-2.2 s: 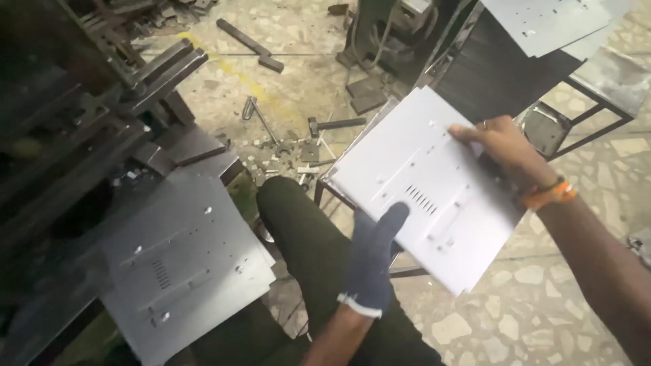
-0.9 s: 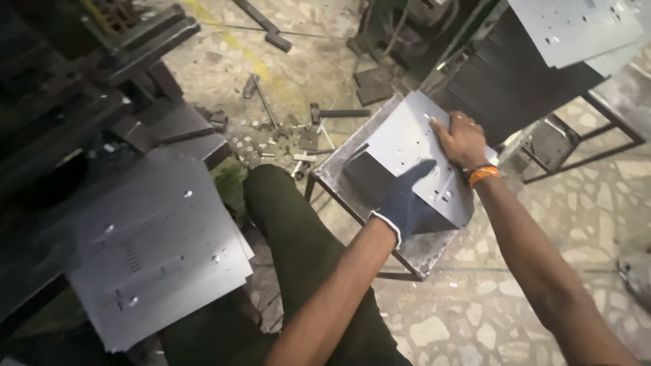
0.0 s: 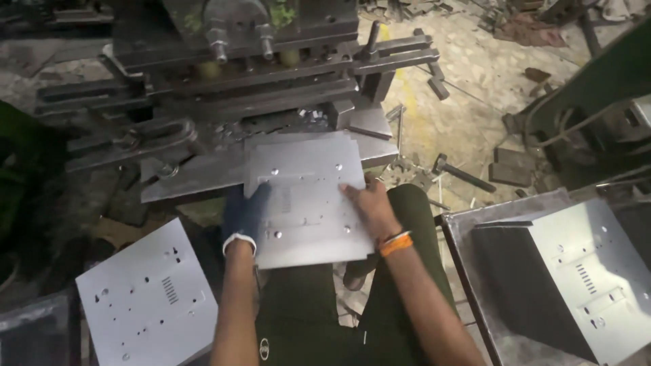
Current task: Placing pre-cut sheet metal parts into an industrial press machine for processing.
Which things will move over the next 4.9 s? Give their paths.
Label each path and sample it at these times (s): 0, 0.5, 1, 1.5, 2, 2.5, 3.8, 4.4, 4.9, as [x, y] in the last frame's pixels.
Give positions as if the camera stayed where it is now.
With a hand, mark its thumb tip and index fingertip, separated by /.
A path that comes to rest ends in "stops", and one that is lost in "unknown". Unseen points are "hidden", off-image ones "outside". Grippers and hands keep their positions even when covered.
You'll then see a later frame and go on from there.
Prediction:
bunch of punched metal sheets: [305, 200] [285, 113] [289, 68] [300, 75] [305, 86] [400, 151] [579, 236] [572, 225] [572, 225]
left hand: [266, 186]/[244, 176] [251, 132]/[234, 128] [253, 104]/[243, 94] [259, 107]/[245, 98] [272, 130]/[242, 117] [345, 189]/[340, 169] [534, 225]/[542, 224] [359, 192]/[395, 180] [375, 212]/[404, 190]
right hand: [342, 184]/[345, 177] [348, 122]/[352, 106] [346, 89]/[358, 69] [351, 92]/[357, 74] [345, 98]/[362, 70] [451, 141]/[454, 132] [590, 207]/[603, 218] [459, 178]/[486, 158] [524, 205]/[559, 193]

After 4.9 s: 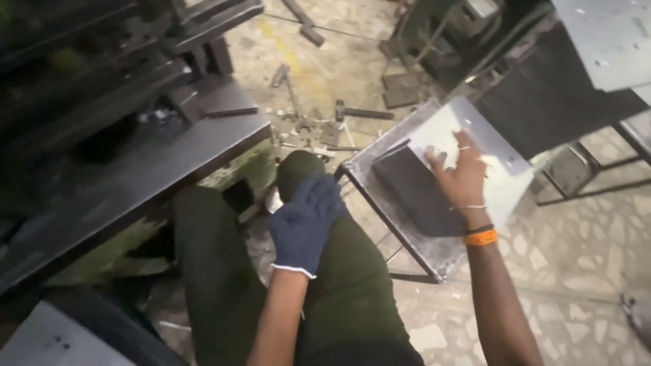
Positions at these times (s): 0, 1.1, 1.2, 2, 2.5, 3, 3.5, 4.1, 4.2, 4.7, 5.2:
punched metal sheet: [61, 344] [61, 344] [61, 344] outside outside [135, 169] [129, 145] [125, 159] [122, 158] [185, 212] [111, 149]
left hand: [295, 207]/[319, 175] [295, 211]/[323, 184] [295, 213]/[318, 185] outside outside [93, 228]/[107, 209] [54, 186]/[75, 177] [66, 193]/[66, 176] [64, 200]/[70, 179] [168, 225]/[165, 202] [62, 177]/[72, 153]
right hand: [432, 153]/[459, 132] [421, 152]/[416, 135] [417, 154]/[409, 134] outside/[137, 349] [114, 362]/[107, 342] [187, 132]/[187, 130] [179, 100]/[198, 107] [157, 115]/[183, 93] [158, 126]/[185, 82] [178, 219]/[106, 144] [176, 107]/[190, 121]

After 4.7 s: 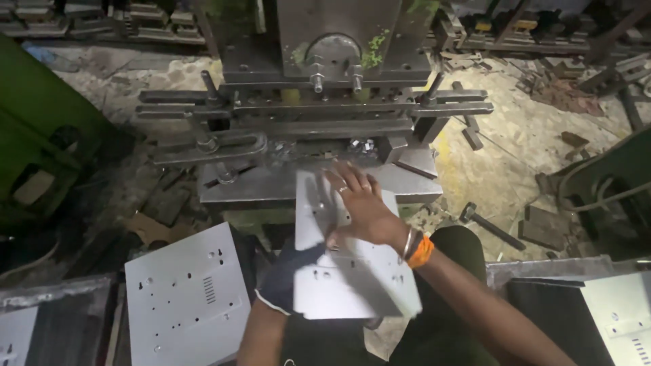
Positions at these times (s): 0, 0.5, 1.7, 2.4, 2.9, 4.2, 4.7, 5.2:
punched metal sheet: [351, 249] [326, 175] [329, 225] [321, 242] stops
punched metal sheet: [186, 297] [186, 297] [186, 297] [178, 316] [157, 305] [329, 174] [322, 205] [349, 224]
left hand: [326, 248]/[328, 228] [287, 174]/[294, 161] [188, 296]/[193, 288] [145, 336]/[111, 352] [123, 319]/[123, 342] [282, 177]/[284, 171] [250, 198]/[294, 177] [316, 238]/[323, 221]
right hand: [330, 246]/[323, 168] [378, 168]/[374, 180] [382, 216]/[383, 216] [228, 333]/[242, 302] [186, 338]/[197, 307] [373, 161]/[387, 177] [365, 181]/[369, 172] [366, 222]/[385, 169]

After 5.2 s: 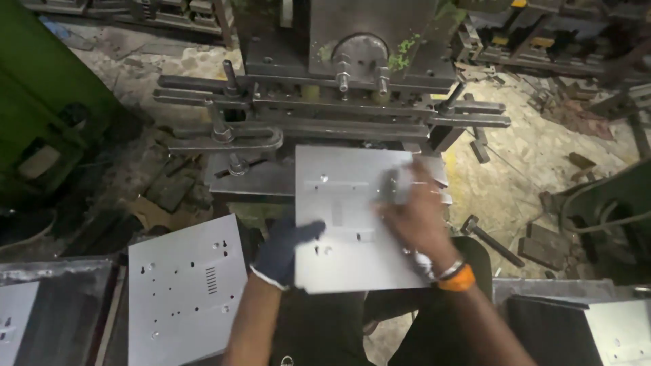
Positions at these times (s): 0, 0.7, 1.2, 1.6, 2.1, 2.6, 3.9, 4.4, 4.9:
punched metal sheet: [361, 219] [334, 175] [322, 180] [319, 228] [317, 250] stops
punched metal sheet: [187, 290] [187, 290] [187, 290] [187, 290] [189, 288] [204, 279] [330, 185] [341, 270] [343, 180]
left hand: [322, 231]/[330, 215] [276, 194]/[271, 176] [150, 299]/[120, 316] [138, 314]/[132, 338] [144, 304]/[135, 330] [166, 303]/[152, 312] [281, 182]/[293, 175] [295, 251]/[303, 245] [299, 172]/[304, 166]
right hand: [372, 220]/[397, 168] [393, 169]/[399, 168] [390, 168]/[392, 170] [394, 202]/[401, 183] [214, 330]/[249, 289] [277, 309]/[279, 286] [367, 180]/[391, 169] [330, 238]/[354, 181] [397, 177]/[397, 177]

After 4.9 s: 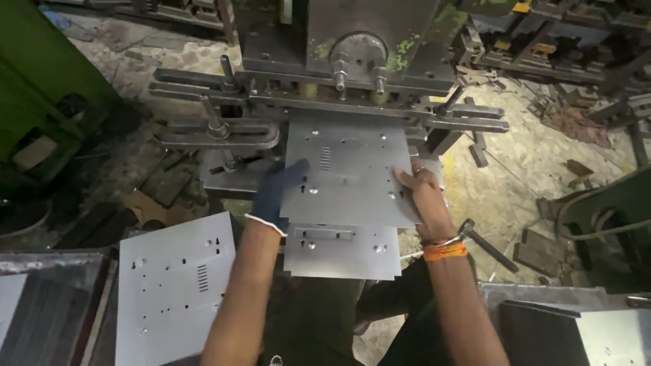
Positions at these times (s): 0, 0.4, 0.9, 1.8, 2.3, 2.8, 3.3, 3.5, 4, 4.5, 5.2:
punched metal sheet: [348, 171] [335, 167] [328, 177] [356, 249] stops
punched metal sheet: [175, 288] [175, 288] [175, 288] [177, 292] [289, 252] [341, 172] [341, 176] [345, 171] [347, 245] [353, 170] [345, 174]
left hand: [303, 166]/[307, 161] [268, 167]/[282, 160] [246, 217]/[257, 213] [131, 316]/[128, 343] [244, 273]/[242, 253] [299, 169]/[302, 165] [297, 166]/[299, 157] [292, 169]/[306, 166] [310, 241]/[322, 228] [306, 151]/[317, 147] [253, 200]/[273, 192]
right hand: [399, 172]/[399, 173] [387, 168]/[388, 163] [384, 172]/[384, 168] [196, 343]/[212, 310] [351, 272]/[360, 270] [389, 172]/[386, 171] [382, 172]/[397, 166] [378, 174]/[398, 171] [330, 226]/[339, 168] [404, 168]/[402, 166] [395, 169]/[394, 165]

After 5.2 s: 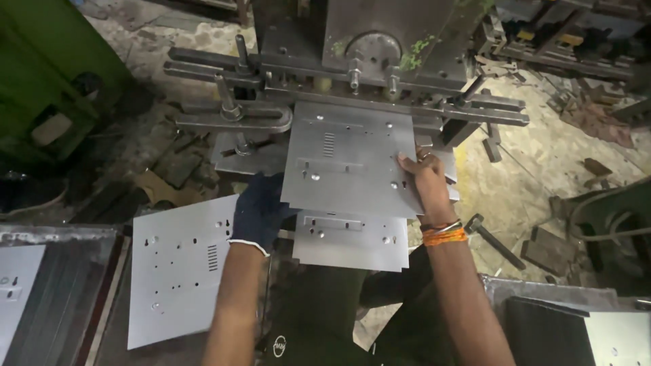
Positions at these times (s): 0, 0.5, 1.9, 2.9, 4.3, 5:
punched metal sheet: [352, 159] [346, 205] [342, 249] stops
punched metal sheet: [183, 269] [183, 269] [348, 183] [339, 159] [347, 157] [353, 183]
left hand: [258, 177]/[278, 171] [209, 219]/[229, 214] [310, 193]/[314, 180] [289, 150]/[303, 148] [289, 141]/[290, 133] [217, 199]/[234, 193]
right hand: [402, 156]/[401, 153] [400, 187]/[419, 166] [403, 195]/[411, 186] [375, 169]/[394, 168] [394, 149]/[398, 156] [399, 169]/[410, 153]

